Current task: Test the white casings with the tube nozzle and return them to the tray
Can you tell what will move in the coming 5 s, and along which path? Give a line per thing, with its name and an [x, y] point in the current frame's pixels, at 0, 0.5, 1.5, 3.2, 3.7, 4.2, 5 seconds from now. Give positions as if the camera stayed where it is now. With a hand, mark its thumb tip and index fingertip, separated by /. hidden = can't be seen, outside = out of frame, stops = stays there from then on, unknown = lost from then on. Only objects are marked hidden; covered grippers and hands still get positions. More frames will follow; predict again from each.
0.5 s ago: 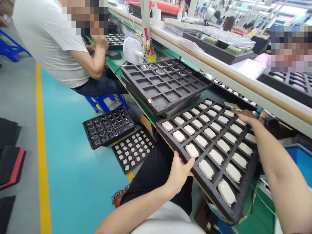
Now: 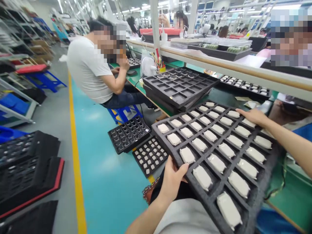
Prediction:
white casing: [227, 150] [140, 198] [138, 155] hidden hidden hidden hidden
black foam tray of white casings: [214, 143] [151, 170] [139, 151] [153, 160] stops
black foam tray of dark-faced casings: [129, 134] [129, 134] [129, 134] [129, 134] [130, 135] [131, 135] [116, 146]
white casing: hidden hidden hidden [118, 152] [122, 153] [124, 154] [103, 178]
white casing: hidden hidden hidden [125, 148] [129, 150] [131, 150] [117, 168]
left hand: [188, 164]/[182, 155] [77, 195]/[85, 185] [114, 162]/[115, 162] [119, 159]/[119, 161] [119, 155]/[119, 154] [118, 150]/[120, 151] [97, 167]/[99, 171]
right hand: [236, 110]/[244, 120] [196, 148]/[195, 154] [154, 136]/[155, 135] [155, 132]/[155, 133] [151, 130]/[150, 131] [148, 128]/[149, 130] [143, 124]/[142, 126]

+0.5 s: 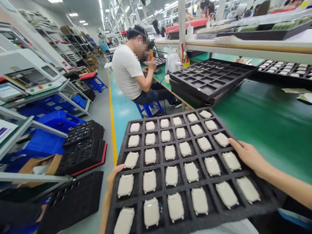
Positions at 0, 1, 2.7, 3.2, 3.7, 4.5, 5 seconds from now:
white casing: [172, 175] [162, 145] hidden hidden hidden hidden hidden
black foam tray of white casings: [178, 156] [162, 142] [174, 153] stops
black foam tray of dark-faced casings: [152, 125] [152, 125] [152, 125] [154, 127] [155, 127] [145, 132] [113, 138]
white casing: hidden hidden [145, 141] [148, 142] [150, 143] [137, 156] [143, 138]
white casing: hidden hidden [150, 139] [153, 140] [155, 141] [146, 150] [155, 132]
left hand: [126, 162]/[129, 157] [143, 148]/[144, 148] [145, 147]/[146, 149] [145, 143]/[145, 143] [145, 139]/[147, 140] [132, 149]/[133, 152] unknown
right hand: [228, 139]/[225, 146] [176, 129]/[177, 128] [176, 127]/[176, 127] [172, 124]/[172, 125] [170, 122]/[171, 124] [168, 116]/[167, 118] [166, 105]/[164, 110]

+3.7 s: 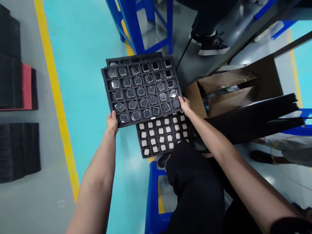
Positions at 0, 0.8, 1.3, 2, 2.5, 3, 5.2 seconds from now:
white casing: [124, 118] outside hidden hidden hidden hidden hidden
white casing: [136, 116] outside hidden hidden hidden hidden hidden
left hand: [114, 110]/[118, 111] outside unknown
right hand: [179, 96]/[177, 98] [209, 164]/[194, 148] unknown

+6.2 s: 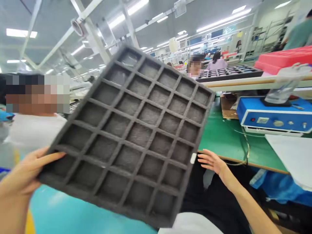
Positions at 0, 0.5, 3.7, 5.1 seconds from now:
clear tube with nozzle: [236, 131] hidden hidden [212, 123]
empty black foam grid tray: [136, 133] [196, 156] [194, 114] [194, 114]
white casing: [147, 119] [147, 119] [207, 116] [207, 119]
left hand: [67, 144]/[72, 146] [157, 158]/[157, 151] [208, 112]/[209, 113] [206, 116]/[209, 115]
right hand: [215, 157]/[201, 152] [247, 181]/[247, 168] unknown

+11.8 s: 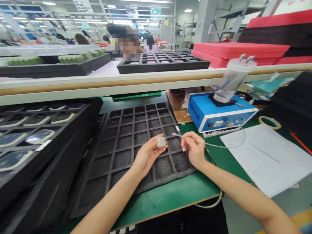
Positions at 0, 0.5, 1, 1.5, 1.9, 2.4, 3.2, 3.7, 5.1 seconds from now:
clear tube with nozzle: [175, 135] [171, 138] [169, 140] [171, 146] [175, 138] [177, 137] [170, 140] [170, 145] [172, 139]
empty black foam grid tray: [136, 143] [136, 143] [136, 143] [136, 143] [136, 143] [145, 148] [162, 142] stops
white casing: [161, 142] [130, 152] [102, 192] [102, 186] [103, 190] [107, 185] stops
white casing: [14, 161] [14, 161] [14, 161] [14, 161] [14, 161] [14, 161] outside [104, 182] [160, 144]
left hand: [159, 139]/[163, 135] [135, 157]/[135, 147] [89, 191]/[102, 181] [108, 184]/[101, 182] [101, 195]/[102, 185] [133, 200]/[137, 192] outside [70, 212]/[97, 156] [158, 139]/[164, 139]
right hand: [184, 137]/[181, 139] [180, 140]/[178, 140] [178, 142]/[177, 142] [176, 145]/[174, 146] [181, 137]/[178, 139] [185, 136]/[182, 137] [176, 140]/[175, 140] [178, 145]/[177, 147] [182, 140]/[181, 141]

